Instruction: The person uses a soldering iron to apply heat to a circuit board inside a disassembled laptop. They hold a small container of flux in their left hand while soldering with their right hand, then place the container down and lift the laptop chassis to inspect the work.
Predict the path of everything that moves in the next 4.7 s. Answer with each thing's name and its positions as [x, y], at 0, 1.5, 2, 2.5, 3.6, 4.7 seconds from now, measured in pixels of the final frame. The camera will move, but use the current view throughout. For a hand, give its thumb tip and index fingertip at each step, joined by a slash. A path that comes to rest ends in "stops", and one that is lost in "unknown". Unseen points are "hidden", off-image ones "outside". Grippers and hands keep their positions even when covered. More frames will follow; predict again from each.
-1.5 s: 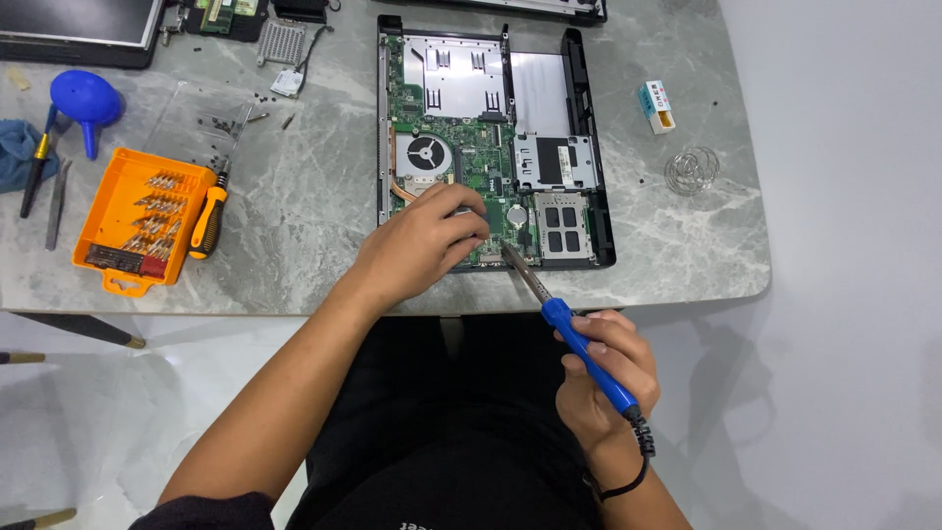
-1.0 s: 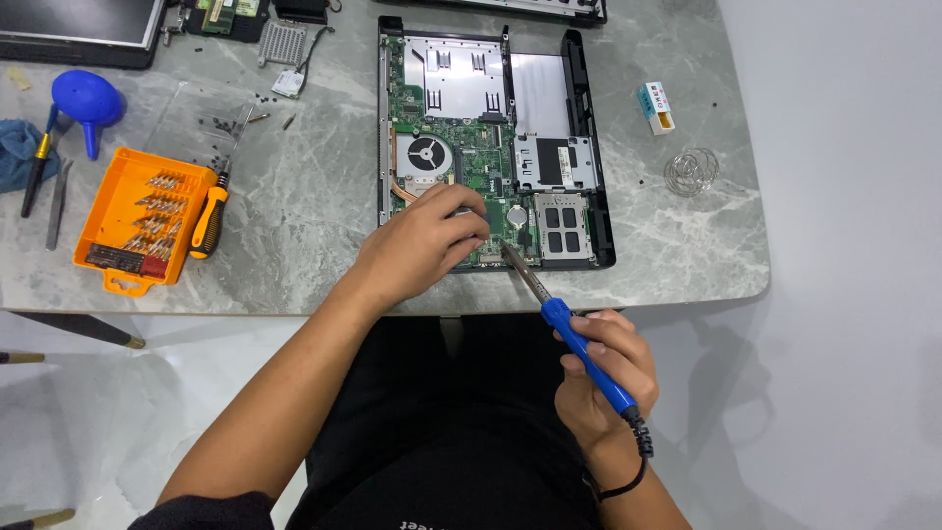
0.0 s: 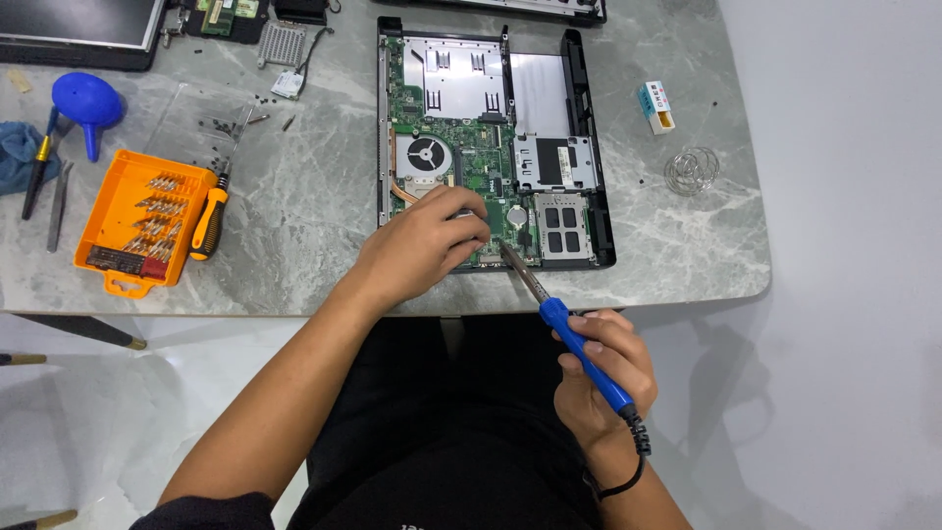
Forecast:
blue soldering iron: [568, 330] [567, 330] [566, 331] [570, 332] [594, 317] [592, 313]
left hand: [480, 243]/[484, 241] [481, 244]/[485, 240] [482, 246]/[491, 229] [482, 246]/[487, 238] [477, 242]/[481, 221] [476, 241]/[479, 223]
right hand: [570, 356]/[591, 355] [569, 356]/[590, 352] [569, 358]/[592, 353] [569, 358]/[590, 353] [609, 333]/[635, 325] [603, 329]/[635, 323]

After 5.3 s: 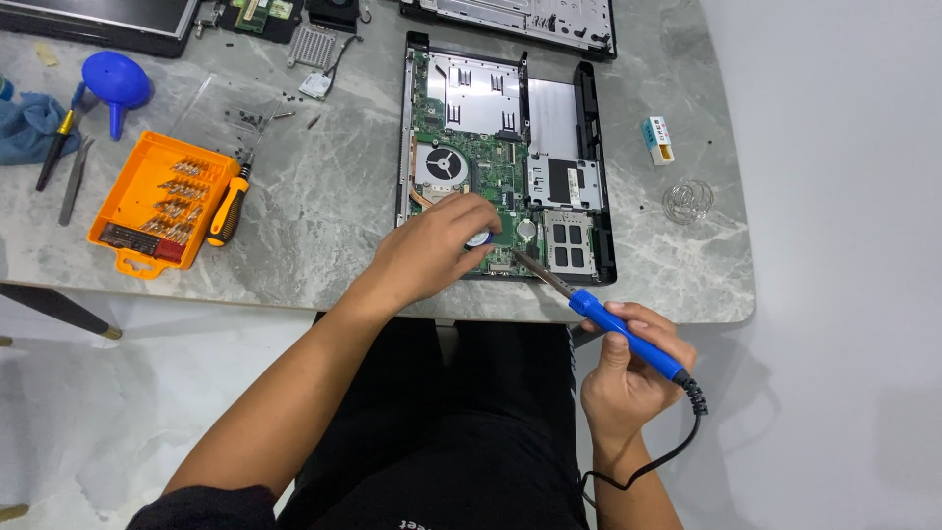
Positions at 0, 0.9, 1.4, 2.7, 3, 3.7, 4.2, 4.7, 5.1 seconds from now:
blue soldering iron: [605, 318] [602, 315] [628, 317] [762, 296] [764, 278] [738, 241] [709, 228] [699, 217] [699, 226]
small round blue flux container: [475, 233] [478, 232] [477, 233] [467, 213] stops
left hand: [491, 249]/[494, 235] [492, 247]/[496, 231] [492, 248]/[496, 230] [481, 220]/[476, 197] stops
right hand: [617, 332]/[641, 326] [613, 327]/[640, 321] [648, 334]/[672, 327] [777, 308]/[789, 324] [781, 285]/[791, 299] [738, 245]/[746, 255] [689, 258]/[694, 235] [709, 251]/[688, 222] [690, 248]/[698, 227]

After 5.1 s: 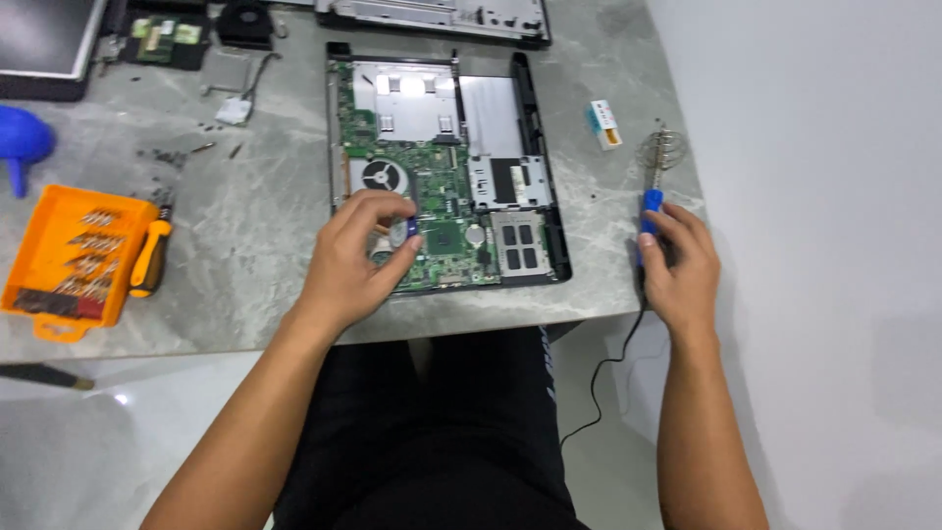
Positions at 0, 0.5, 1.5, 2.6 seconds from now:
small round blue flux container: [403, 231] [400, 232] [259, 182] [258, 181]
left hand: [419, 236]/[414, 215] [415, 232]/[421, 220] [286, 204]/[271, 151] [351, 308]/[309, 259]
right hand: [644, 234]/[649, 212] [651, 231]/[658, 212] [696, 247]/[704, 228] [572, 230]/[561, 229]

